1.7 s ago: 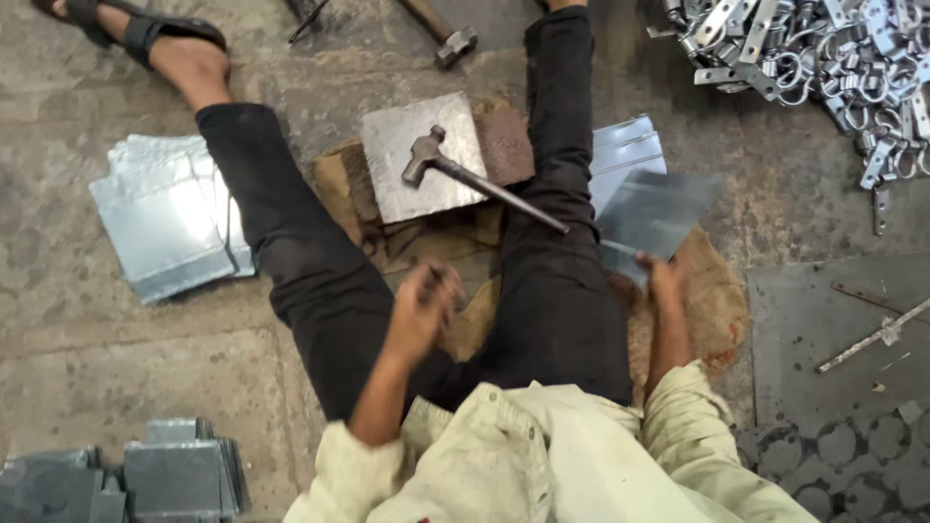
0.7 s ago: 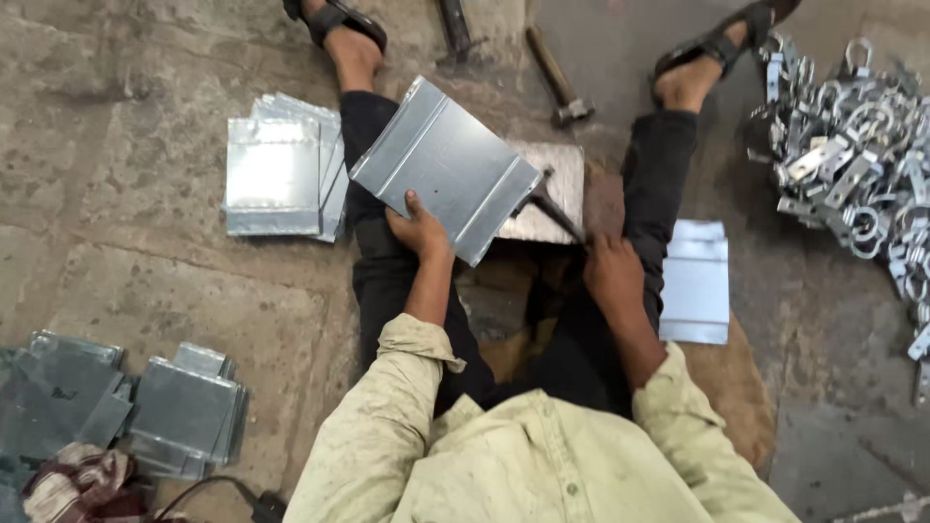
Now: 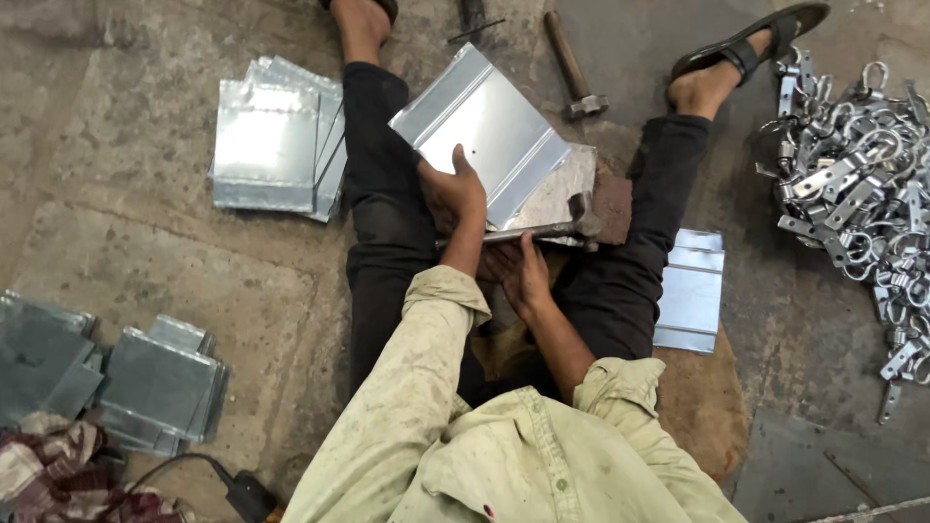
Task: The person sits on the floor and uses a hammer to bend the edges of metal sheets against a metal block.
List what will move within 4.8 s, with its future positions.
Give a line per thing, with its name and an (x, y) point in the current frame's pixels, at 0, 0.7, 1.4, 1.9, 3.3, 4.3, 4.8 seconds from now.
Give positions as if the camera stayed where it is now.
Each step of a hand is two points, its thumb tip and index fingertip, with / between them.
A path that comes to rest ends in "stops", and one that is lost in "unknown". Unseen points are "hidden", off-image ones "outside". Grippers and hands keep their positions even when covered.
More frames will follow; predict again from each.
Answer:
ridged shiny metal sheet: (480, 135) (498, 131) (496, 127) (484, 130) (489, 149) (484, 155) (489, 160)
metal-handled ball-peen hammer: (541, 230) (566, 254) (840, 430) (910, 351) outside (604, 222) (834, 241)
left hand: (459, 145)/(422, 155) (489, 136)/(442, 144) (484, 134)/(440, 142) (472, 141)/(426, 150) (472, 158)/(423, 160) (468, 163)/(428, 172) (469, 165)/(432, 173)
right hand: (529, 233)/(511, 229) (547, 281)/(554, 284) (710, 296)/(687, 282) (883, 379)/(829, 323) (913, 360)/(860, 299) (634, 248)/(618, 264) (745, 258)/(704, 238)

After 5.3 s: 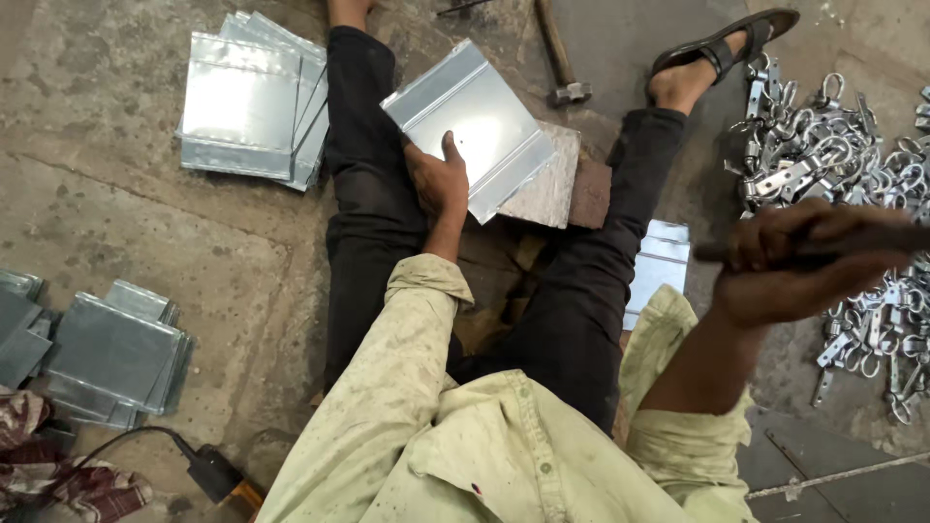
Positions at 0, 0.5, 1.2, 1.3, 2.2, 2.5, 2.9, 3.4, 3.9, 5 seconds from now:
metal-handled ball-peen hammer: (879, 241) (775, 136) (818, 222) (851, 284) (544, 231) (815, 279) (564, 222) (554, 246) (664, 214) (558, 251)
right hand: (832, 264)/(783, 234) (702, 241)/(689, 253) (773, 264)/(732, 264) (799, 302)/(745, 268) (594, 270)/(575, 277) (747, 307)/(699, 299) (583, 266)/(571, 282) (576, 280)/(566, 279) (621, 255)/(604, 256) (563, 282)/(554, 298)

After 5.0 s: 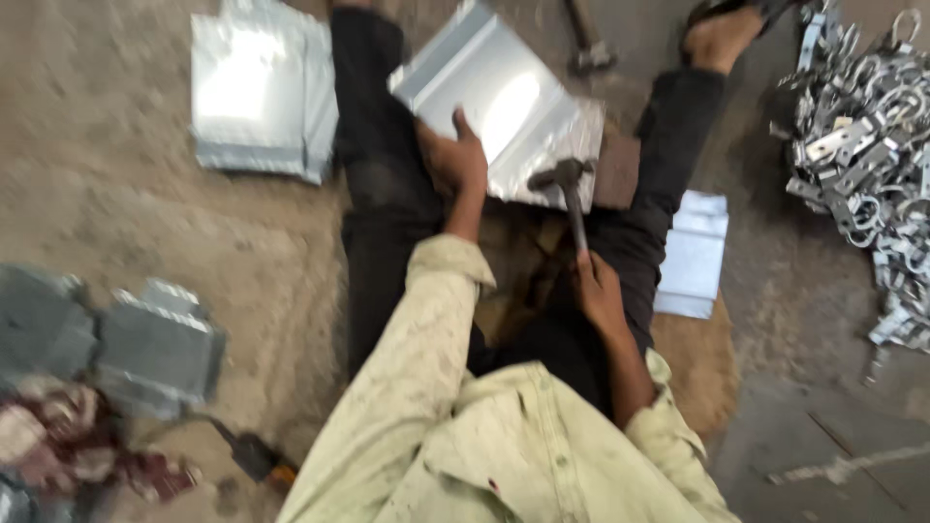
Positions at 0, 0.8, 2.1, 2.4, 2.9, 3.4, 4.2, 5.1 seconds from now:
ridged shiny metal sheet: (487, 99) (525, 138) (498, 145) (497, 143) (496, 149) (499, 153) (497, 135) (492, 122)
metal-handled ball-peen hammer: (575, 221) (619, 233) (670, 182) outside (924, 207) (628, 178) (751, 189) outside
left hand: (457, 109)/(415, 114) (535, 140)/(554, 111) (428, 119)/(417, 124) (424, 126)/(416, 118) (424, 133)/(415, 122) (424, 135)/(419, 123) (425, 122)/(418, 108) (415, 111)/(409, 97)
right hand: (581, 253)/(573, 269) (625, 258)/(594, 266) (640, 239)/(625, 249) (838, 302)/(791, 286) (835, 242)/(779, 240) (633, 230)/(619, 250) (691, 258)/(684, 262) (843, 332)/(789, 290)

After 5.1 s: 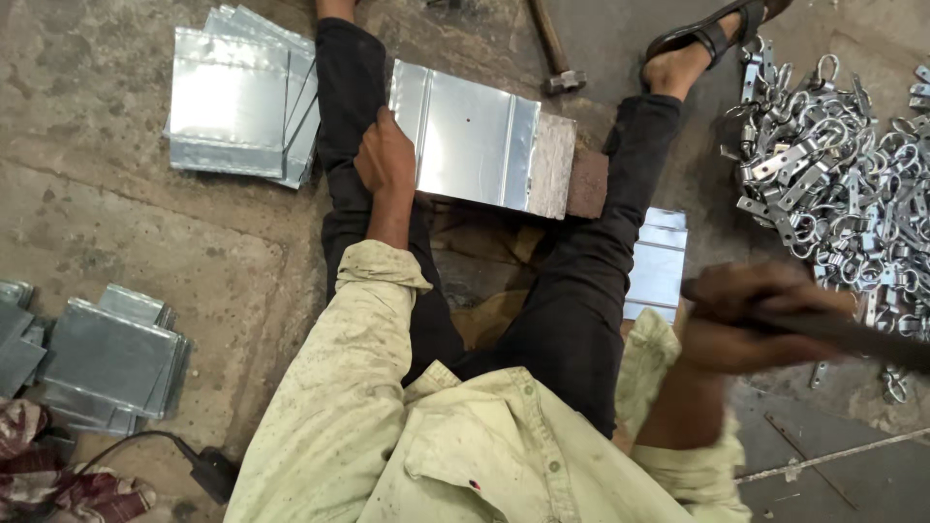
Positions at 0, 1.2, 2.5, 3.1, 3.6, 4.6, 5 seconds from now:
ridged shiny metal sheet: (464, 137) (461, 137) (458, 160) stops
metal-handled ball-peen hammer: (865, 338) (631, 230) (714, 270) (834, 284) (844, 175) (604, 156) (588, 162)
left hand: (389, 124)/(383, 111) (388, 126)/(385, 121) (395, 137)/(381, 131) (398, 130)/(384, 123) (398, 137)/(386, 136) stops
right hand: (788, 317)/(740, 281) (595, 290)/(595, 286) (637, 281)/(627, 264) (697, 254)/(673, 232) (732, 242)/(694, 231) (594, 205)/(578, 225) (592, 213)/(582, 228)

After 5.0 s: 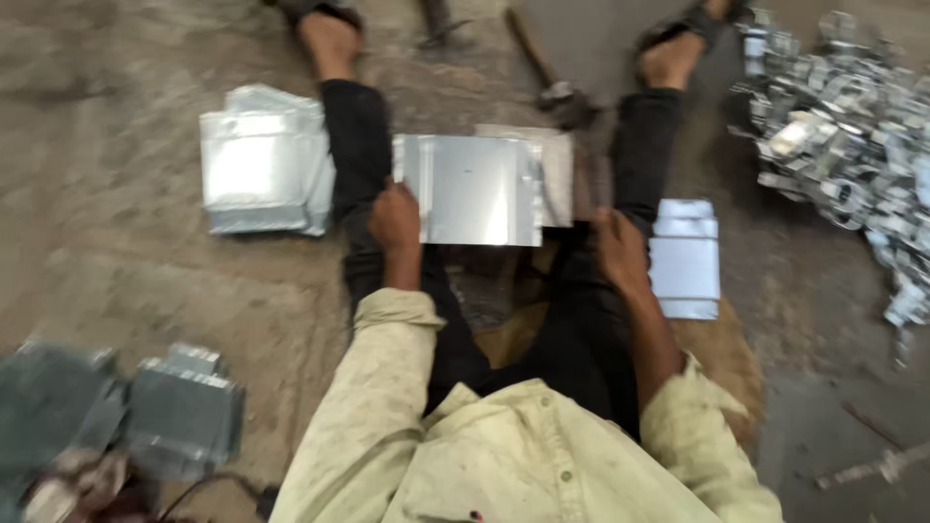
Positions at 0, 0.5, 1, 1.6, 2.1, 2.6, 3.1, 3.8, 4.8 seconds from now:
ridged shiny metal sheet: (468, 189) (471, 180) (467, 174) (475, 187) (467, 156) (465, 149) (492, 152) (504, 145) (464, 155)
metal-handled ball-peen hammer: (589, 167) (565, 205) (579, 223) (583, 217) (572, 188) (587, 189) (601, 190) (581, 185) (628, 120)
left hand: (404, 180)/(394, 182) (406, 177)/(398, 174) (402, 174)/(400, 178) (421, 195)/(404, 175) (401, 151)/(388, 144) (408, 155)/(405, 145) (448, 202)/(449, 188) (433, 156)/(438, 142) (435, 162)/(401, 158)
right hand: (602, 215)/(598, 231) (582, 245)/(579, 256) (590, 247)/(574, 267) (595, 238)/(579, 264) (579, 198)/(562, 230) unknown

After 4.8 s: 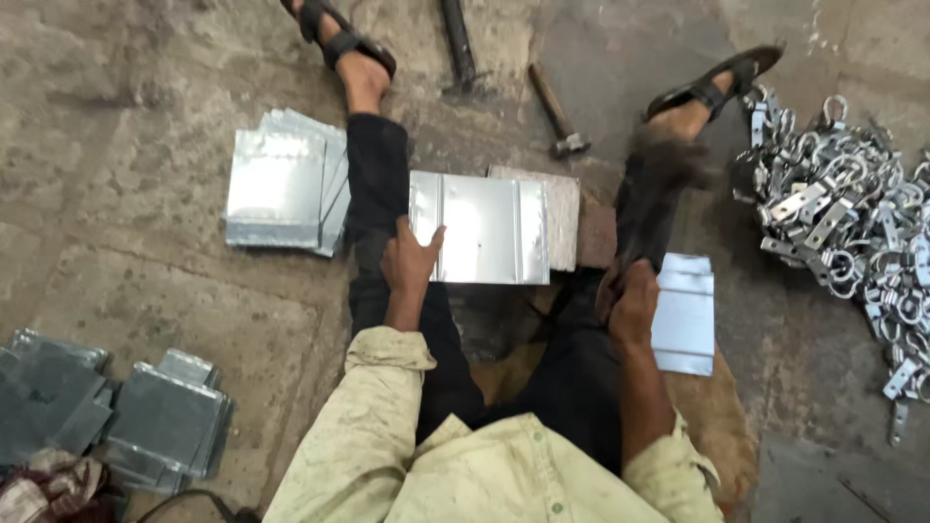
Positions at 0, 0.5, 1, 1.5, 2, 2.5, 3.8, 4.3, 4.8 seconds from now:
metal-handled ball-peen hammer: (650, 215) (605, 198) (614, 224) (571, 231) (578, 225) (608, 204) (606, 215) (649, 235) (630, 253)
right hand: (634, 269)/(607, 288) (595, 241)/(584, 262) (594, 258)/(585, 277) (579, 262)/(577, 278) (582, 249)/(577, 272) (594, 264)/(584, 285) (608, 270)/(599, 288) (630, 286)/(610, 307) (611, 298)/(598, 318)

